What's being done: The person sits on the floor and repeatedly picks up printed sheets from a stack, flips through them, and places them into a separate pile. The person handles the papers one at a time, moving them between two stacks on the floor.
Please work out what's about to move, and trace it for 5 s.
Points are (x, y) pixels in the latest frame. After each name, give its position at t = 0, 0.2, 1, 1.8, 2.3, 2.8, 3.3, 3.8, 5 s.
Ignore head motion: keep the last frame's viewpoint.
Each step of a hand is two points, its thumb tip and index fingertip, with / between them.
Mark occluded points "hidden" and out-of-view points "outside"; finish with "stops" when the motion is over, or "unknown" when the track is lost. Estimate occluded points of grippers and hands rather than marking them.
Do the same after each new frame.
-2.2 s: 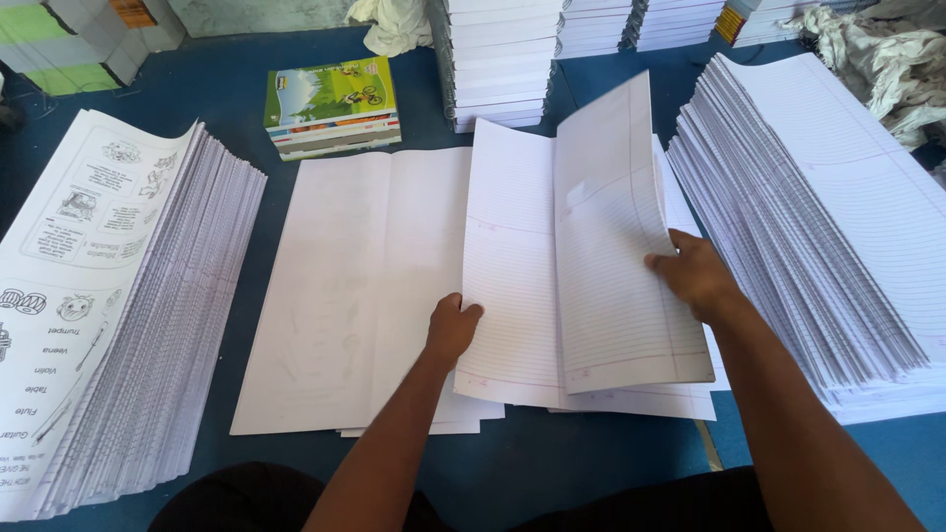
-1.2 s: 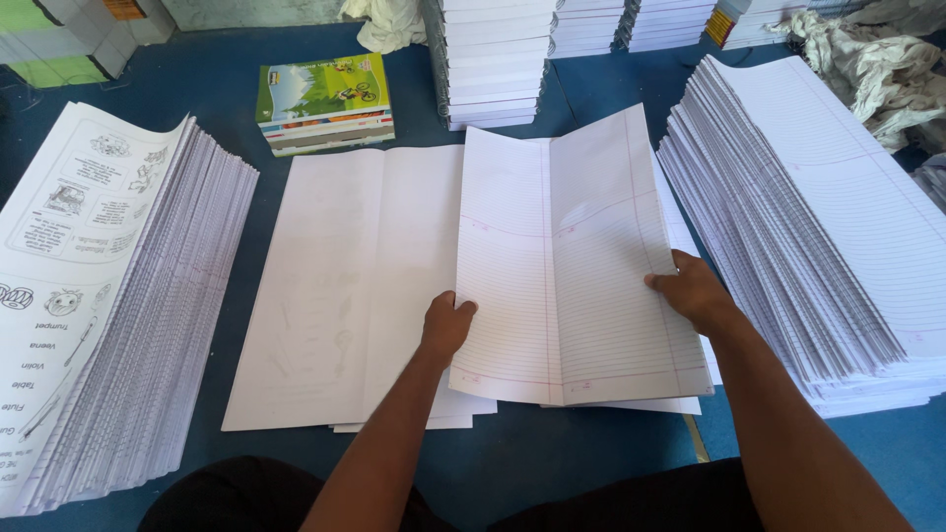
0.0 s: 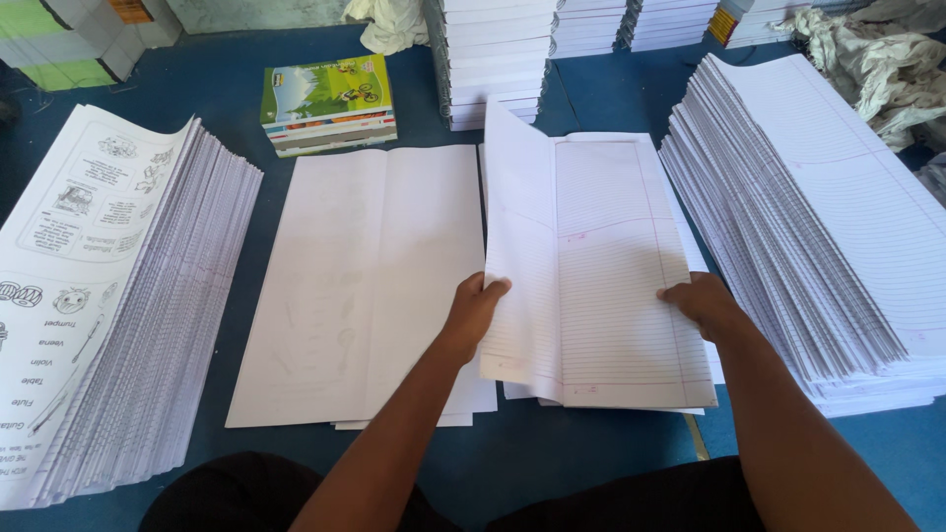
bundle of ruled sheets: (569, 266) (589, 267) (615, 264) (603, 266) (602, 258) (598, 263) (569, 241) (479, 257) (426, 281)
left hand: (506, 283)/(511, 289) (538, 275)/(544, 277) (608, 287)/(614, 318) (538, 323)/(529, 319) (551, 324)/(552, 324) (544, 324)/(542, 324) (486, 320)/(486, 319) (283, 332)/(276, 331) (236, 342)/(239, 340)
right hand: (660, 292)/(677, 288) (656, 291)/(678, 292) (658, 254)/(663, 283) (648, 293)/(659, 301) (636, 281)/(654, 291) (631, 292)/(644, 303) (604, 276)/(613, 267) (508, 296)/(515, 287) (453, 318)/(461, 309)

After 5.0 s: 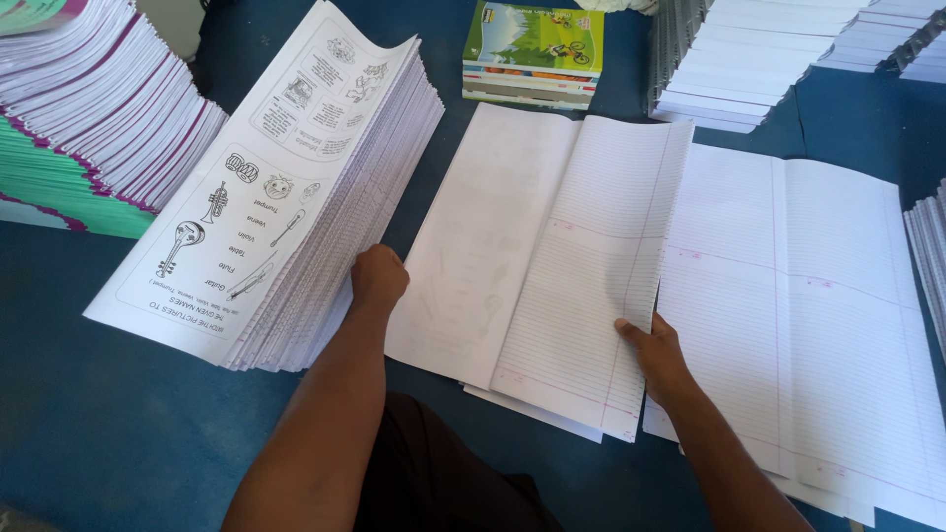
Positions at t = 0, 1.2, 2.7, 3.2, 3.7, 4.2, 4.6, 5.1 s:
bundle of ruled sheets: (599, 273) (600, 277) (614, 280) (657, 282) hidden hidden hidden hidden
sheet printed with instrument pictures: (510, 251) (518, 254) (554, 256) (592, 269) (600, 271) (599, 266) (602, 264) (606, 271)
left hand: (396, 269)/(398, 268) (502, 302)/(465, 282) (546, 268)/(544, 281) (517, 291)/(519, 287) (527, 295)/(523, 292) (545, 287)/(547, 294) (545, 283)/(549, 293) (548, 299)/(548, 307)
right hand: (620, 322)/(624, 314) (621, 326)/(624, 317) (619, 325)/(621, 321) (623, 330)/(620, 314) (639, 320)/(630, 310) (641, 307)/(627, 308) (694, 278)/(650, 287) (638, 323)/(637, 316)

